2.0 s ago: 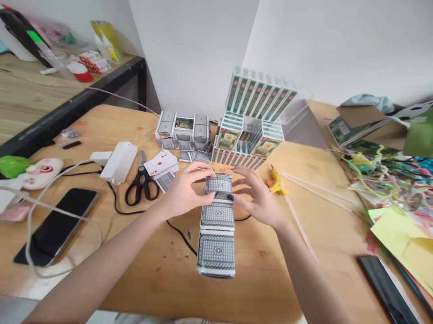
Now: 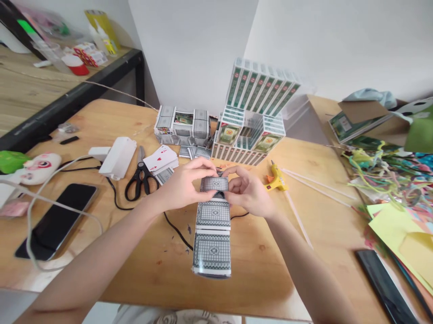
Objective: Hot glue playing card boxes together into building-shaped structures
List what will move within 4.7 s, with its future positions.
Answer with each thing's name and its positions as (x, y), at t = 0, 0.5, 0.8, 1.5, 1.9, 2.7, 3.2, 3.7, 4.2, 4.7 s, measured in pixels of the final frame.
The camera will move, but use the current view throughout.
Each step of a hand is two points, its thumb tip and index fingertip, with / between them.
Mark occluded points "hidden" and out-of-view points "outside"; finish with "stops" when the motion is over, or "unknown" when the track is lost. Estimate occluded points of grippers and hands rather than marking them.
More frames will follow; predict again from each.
gray playing-card tray structure: (213, 226) (213, 225) (216, 225) (217, 226) (221, 224) (225, 228) (227, 228) (228, 227) (223, 225) (222, 226)
left hand: (213, 190)/(220, 180) (214, 191)/(217, 180) (211, 194)/(213, 177) (211, 193)/(226, 164) (216, 193)/(218, 180) (229, 212)/(225, 173) (228, 210)/(231, 177) (229, 209)/(229, 171) (224, 206)/(220, 166) (219, 196)/(222, 179)
right hand: (224, 197)/(224, 179) (225, 196)/(225, 179) (226, 195)/(227, 178) (220, 195)/(223, 179) (224, 193)/(223, 179) (227, 192)/(228, 184) (225, 194)/(228, 184) (222, 192)/(223, 184) (235, 188)/(229, 170) (230, 197)/(228, 182)

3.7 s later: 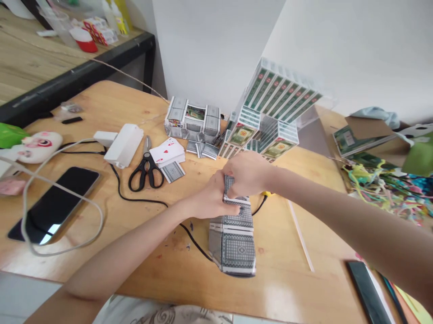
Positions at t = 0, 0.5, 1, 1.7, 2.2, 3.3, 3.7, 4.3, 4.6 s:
gray playing-card tray structure: (235, 228) (231, 226) (230, 227) (229, 226) (230, 227) (226, 227) (224, 226) (230, 226) (230, 226)
left hand: (237, 210)/(239, 172) (234, 206)/(232, 166) (228, 196)/(232, 180) (227, 193)/(231, 182) (229, 192)/(228, 186) (225, 192)/(230, 182) (225, 193)/(232, 179) (231, 193)/(237, 180) (215, 201)/(224, 184)
right hand: (231, 192)/(232, 184) (246, 190)/(241, 172) (239, 198)/(238, 183) (239, 198)/(237, 181) (239, 196)/(237, 181) (242, 196)/(237, 177) (252, 194)/(248, 172) (239, 228)/(234, 205) (235, 231)/(233, 197)

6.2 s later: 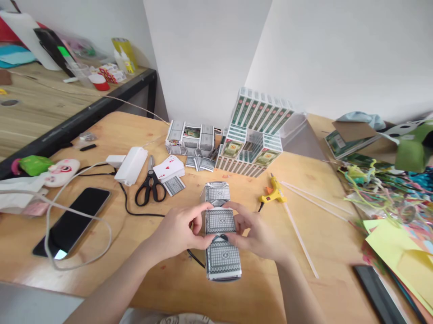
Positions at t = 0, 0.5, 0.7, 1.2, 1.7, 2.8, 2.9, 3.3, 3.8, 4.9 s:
gray playing-card tray structure: (221, 231) (219, 230) (219, 230) (218, 229) (220, 229) (220, 229) (220, 230) (220, 229) (215, 211) (210, 206)
left hand: (208, 235)/(213, 210) (207, 233)/(213, 207) (207, 232)/(213, 207) (207, 233)/(215, 209) (209, 233)/(217, 208) (212, 233)/(215, 210) (212, 233)/(216, 210) (213, 232)/(217, 208) (208, 218)/(210, 194) (195, 218)/(198, 194)
right hand: (225, 238)/(221, 209) (223, 236)/(218, 211) (223, 237)/(218, 213) (223, 236)/(218, 213) (223, 234)/(221, 208) (227, 239)/(226, 202) (227, 241)/(228, 204) (225, 238)/(230, 209) (221, 216)/(233, 205) (207, 196)/(205, 206)

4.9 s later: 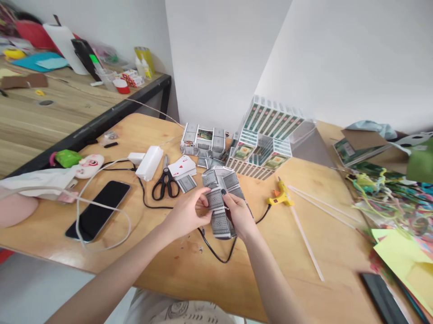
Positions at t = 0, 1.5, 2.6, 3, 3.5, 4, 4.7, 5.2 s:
gray playing-card tray structure: (223, 202) (226, 199) (231, 192) stops
left hand: (209, 213)/(211, 191) (204, 213)/(206, 200) (210, 205)/(209, 193) (209, 205)/(208, 193) (210, 204)/(210, 193) stops
right hand: (222, 193)/(218, 202) (212, 203)/(206, 208) (218, 194)/(214, 202) stops

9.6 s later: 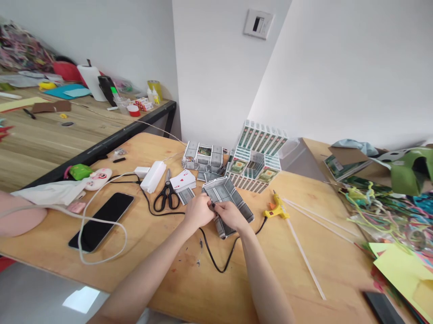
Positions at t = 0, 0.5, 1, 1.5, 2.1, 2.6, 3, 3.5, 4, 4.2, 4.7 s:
left hand: (210, 212)/(209, 212) (215, 211)/(214, 199) (217, 203)/(220, 187) (218, 205)/(219, 192) (218, 205)/(222, 195) (217, 206)/(219, 192) (215, 206)/(217, 192) (214, 207)/(218, 195) stops
right hand: (216, 208)/(220, 216) (223, 202)/(220, 207) (231, 196)/(233, 188) (226, 205)/(224, 192) (226, 206)/(224, 195) stops

